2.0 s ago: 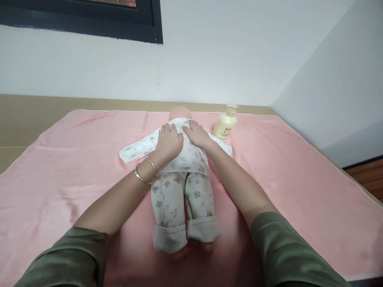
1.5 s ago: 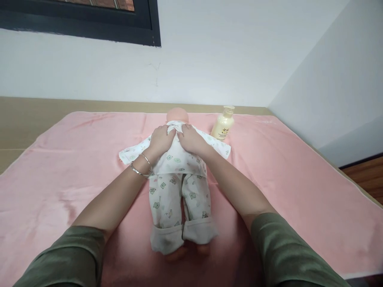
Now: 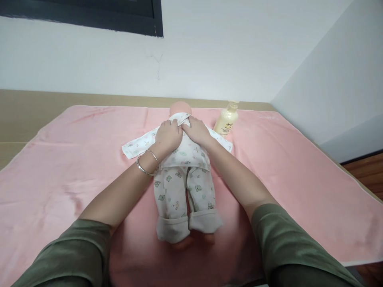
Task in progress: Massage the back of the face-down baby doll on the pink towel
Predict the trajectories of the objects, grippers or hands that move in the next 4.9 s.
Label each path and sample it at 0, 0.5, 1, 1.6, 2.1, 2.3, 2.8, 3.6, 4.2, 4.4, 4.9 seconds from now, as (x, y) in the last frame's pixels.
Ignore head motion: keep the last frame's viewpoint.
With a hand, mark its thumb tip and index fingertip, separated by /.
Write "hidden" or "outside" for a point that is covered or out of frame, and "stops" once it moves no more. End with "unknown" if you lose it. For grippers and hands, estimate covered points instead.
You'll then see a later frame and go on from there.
left hand: (180, 126)/(178, 124) (178, 125)/(177, 124) (171, 121)/(176, 124) (172, 123)/(175, 126) (177, 127)/(178, 124) (173, 124)/(175, 119) (175, 126)/(177, 120) (175, 126)/(176, 120) (176, 126)/(177, 119) (177, 126)/(177, 120) (179, 127)/(177, 123)
right hand: (183, 123)/(185, 120) (183, 123)/(185, 120) (181, 129)/(185, 121) (180, 131)/(184, 120) (184, 125)/(187, 120) (179, 132)/(184, 120) (184, 123)/(186, 121) (182, 125)/(185, 121) (180, 126)/(181, 120) (182, 125)/(181, 123) (185, 123)/(187, 121)

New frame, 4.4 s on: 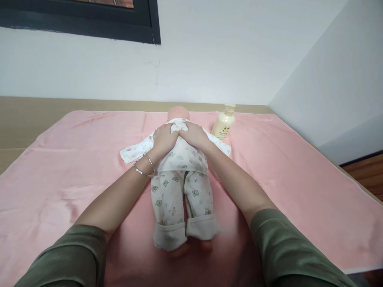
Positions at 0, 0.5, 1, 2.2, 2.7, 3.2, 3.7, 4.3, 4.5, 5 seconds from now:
left hand: (174, 131)/(175, 124) (176, 131)/(175, 128) (176, 134)/(175, 129) (175, 129)/(176, 129) (167, 126)/(172, 132) (176, 132)/(176, 130) (173, 128)/(173, 123) (177, 132)/(178, 129) (174, 130)/(176, 130) (175, 133)/(178, 132)
right hand: (179, 129)/(178, 127) (182, 127)/(185, 125) (183, 126)/(185, 122) (180, 127)/(185, 122) (173, 137)/(179, 125) (180, 128)/(184, 125) (179, 128)/(181, 120) (179, 128)/(179, 122) (179, 130)/(181, 128) (180, 127)/(184, 123)

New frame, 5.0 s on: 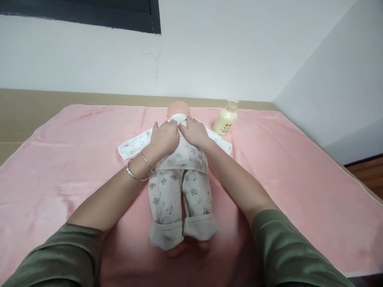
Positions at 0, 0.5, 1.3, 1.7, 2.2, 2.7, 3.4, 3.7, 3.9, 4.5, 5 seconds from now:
left hand: (175, 129)/(178, 129) (176, 126)/(177, 129) (178, 128)/(179, 129) (173, 124)/(174, 122) (174, 124)/(174, 120) (176, 129)/(177, 129) (176, 132)/(176, 131) (174, 125)/(174, 129) (174, 124)/(173, 127) (175, 125)/(175, 128) (177, 129)/(176, 131)
right hand: (181, 123)/(184, 119) (180, 124)/(182, 118) (181, 123)/(184, 118) (178, 127)/(180, 119) (180, 124)/(183, 114) (179, 124)/(182, 115) (182, 122)/(188, 122) (180, 131)/(181, 128) (180, 127)/(180, 127) (181, 128)/(179, 127) (181, 122)/(184, 120)

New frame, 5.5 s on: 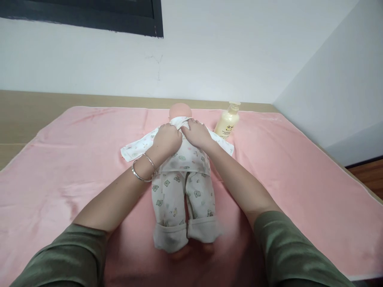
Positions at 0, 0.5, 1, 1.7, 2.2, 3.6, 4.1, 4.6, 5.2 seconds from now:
left hand: (177, 131)/(177, 135) (174, 126)/(175, 128) (176, 125)/(176, 124) (176, 126)/(176, 121) (174, 126)/(176, 122) (157, 104)/(169, 116) (198, 80)/(213, 89) (211, 93)/(225, 99) (173, 95)/(191, 88)
right hand: (183, 125)/(186, 123) (180, 131)/(179, 124) (181, 126)/(186, 126) (186, 122)/(186, 109) (181, 127)/(177, 120) (222, 91)/(219, 70) (220, 100)/(224, 89) (220, 104)/(218, 105) (218, 105)/(219, 105)

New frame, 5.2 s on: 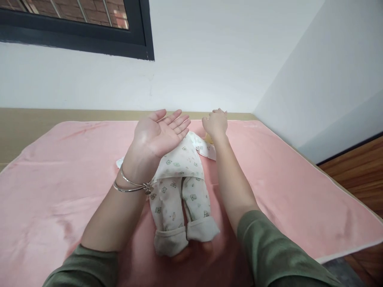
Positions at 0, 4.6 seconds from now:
left hand: (167, 110)/(182, 104) (161, 116)/(177, 113)
right hand: (206, 116)/(207, 116) (185, 123)/(164, 111)

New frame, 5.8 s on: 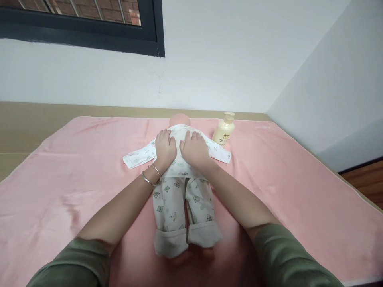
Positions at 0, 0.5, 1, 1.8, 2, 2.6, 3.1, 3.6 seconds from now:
right hand: (181, 141)/(187, 131) (179, 141)/(182, 130) (181, 137)/(178, 131) (176, 138)/(176, 130) (182, 134)/(187, 127) (181, 136)/(187, 128) (183, 135)/(188, 129) (183, 134)/(190, 128)

